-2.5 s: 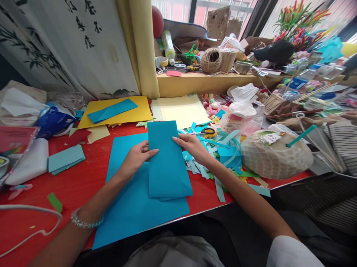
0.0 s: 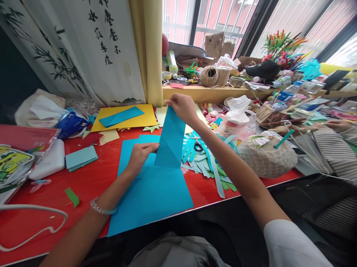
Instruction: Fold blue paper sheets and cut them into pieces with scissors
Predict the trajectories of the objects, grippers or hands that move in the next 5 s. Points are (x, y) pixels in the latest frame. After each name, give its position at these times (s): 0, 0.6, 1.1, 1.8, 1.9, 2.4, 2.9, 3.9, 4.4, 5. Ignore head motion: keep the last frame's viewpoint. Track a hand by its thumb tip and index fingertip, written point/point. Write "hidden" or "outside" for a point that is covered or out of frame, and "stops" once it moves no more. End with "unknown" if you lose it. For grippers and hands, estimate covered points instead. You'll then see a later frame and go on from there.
creased blue paper sheet: (171, 138) (182, 104) (161, 140) (169, 137) (171, 135) (178, 134) (184, 136) (187, 188) (176, 184) (165, 189)
left hand: (159, 144)/(162, 143) (159, 149)/(162, 147) (165, 90)/(168, 94) (163, 126)/(166, 125) (163, 132)/(166, 129) (149, 170)/(154, 169) (175, 140)/(172, 130) (175, 155)/(172, 138) (142, 144)/(140, 141) (140, 230)/(153, 227)
right hand: (168, 99)/(170, 104) (186, 63)/(187, 73) (160, 82)/(162, 85) (175, 92)/(176, 98) (178, 92)/(179, 97) (191, 87)/(191, 93) (187, 99)/(189, 107) (171, 175)/(188, 176) (185, 136)/(192, 147) (202, 217)/(183, 210)

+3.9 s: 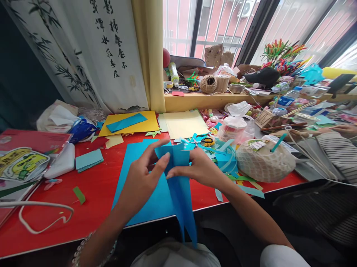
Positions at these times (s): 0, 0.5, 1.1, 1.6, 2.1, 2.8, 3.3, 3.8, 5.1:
creased blue paper sheet: (180, 185) (172, 184) (163, 190) (166, 197) (166, 199) (168, 203) (170, 202) (168, 203) (166, 196)
left hand: (169, 155)/(168, 141) (142, 146)/(140, 144) (138, 227)/(151, 226) (161, 167)/(157, 161) (160, 159)/(160, 162) (161, 162)/(162, 165) (158, 155)/(159, 154) (150, 155)/(151, 146) (152, 177)/(159, 168)
right hand: (165, 172)/(181, 175) (181, 139)/(188, 149) (198, 218)/(180, 211) (161, 167)/(158, 157) (164, 161)/(164, 162) (163, 164)/(160, 168) (165, 163)/(164, 166) (161, 164)/(164, 166) (163, 176)/(160, 164)

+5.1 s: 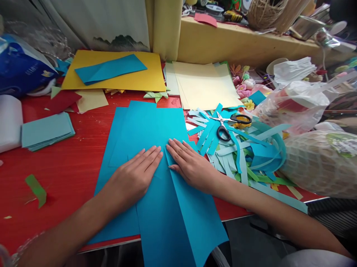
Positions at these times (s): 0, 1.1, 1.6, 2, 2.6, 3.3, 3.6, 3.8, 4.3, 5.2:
creased blue paper sheet: (174, 200) (175, 200) (174, 198) (174, 189) (176, 189) (168, 184) (168, 182) (169, 181) (170, 180) (167, 170)
left hand: (152, 168)/(163, 155) (164, 176)/(163, 152) (166, 178)/(164, 152) (162, 174)/(163, 149) (165, 175)/(162, 150) (153, 161)/(155, 140) (162, 171)/(163, 149) stops
right hand: (169, 169)/(165, 147) (170, 163)/(165, 143) stops

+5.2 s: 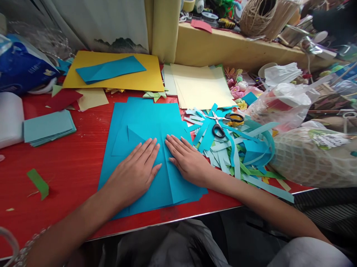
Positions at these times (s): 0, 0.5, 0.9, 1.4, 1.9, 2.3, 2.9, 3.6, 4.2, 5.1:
creased blue paper sheet: (166, 165) (165, 164) (166, 164) (166, 161) (165, 159) (165, 158) (166, 158) (165, 146) (163, 147) (164, 143)

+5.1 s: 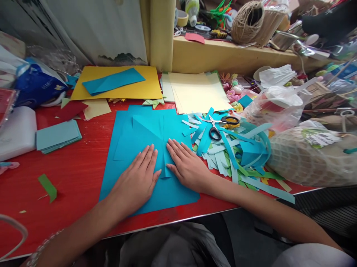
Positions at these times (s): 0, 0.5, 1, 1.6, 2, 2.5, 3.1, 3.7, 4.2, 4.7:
creased blue paper sheet: (162, 147) (161, 146) (161, 144) (158, 145) (157, 144) (155, 145) (154, 146) (153, 146) stops
left hand: (162, 172)/(159, 152) (162, 173)/(157, 152) (158, 172)/(163, 159) (158, 177)/(161, 165) (157, 178)/(163, 168) (157, 178)/(162, 169) (157, 178)/(162, 170) (156, 179)/(161, 170) (155, 179)/(161, 171) (153, 181)/(159, 171)

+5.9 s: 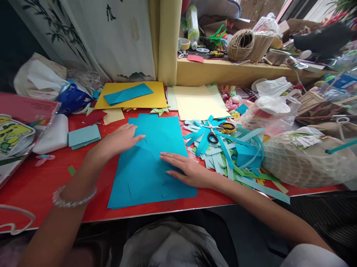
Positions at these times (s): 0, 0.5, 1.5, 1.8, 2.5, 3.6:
creased blue paper sheet: (152, 159) (151, 156) (151, 154) (150, 154) (149, 136) hidden
left hand: (144, 135)/(136, 125) (142, 124)/(146, 120) (145, 130)/(140, 121) (145, 130)/(140, 124) (143, 126)/(144, 123) unknown
right hand: (168, 175)/(158, 158) (163, 196)/(152, 176) (162, 176)/(159, 150) (168, 162)/(169, 143) (167, 156)/(154, 146) (160, 122)/(154, 110)

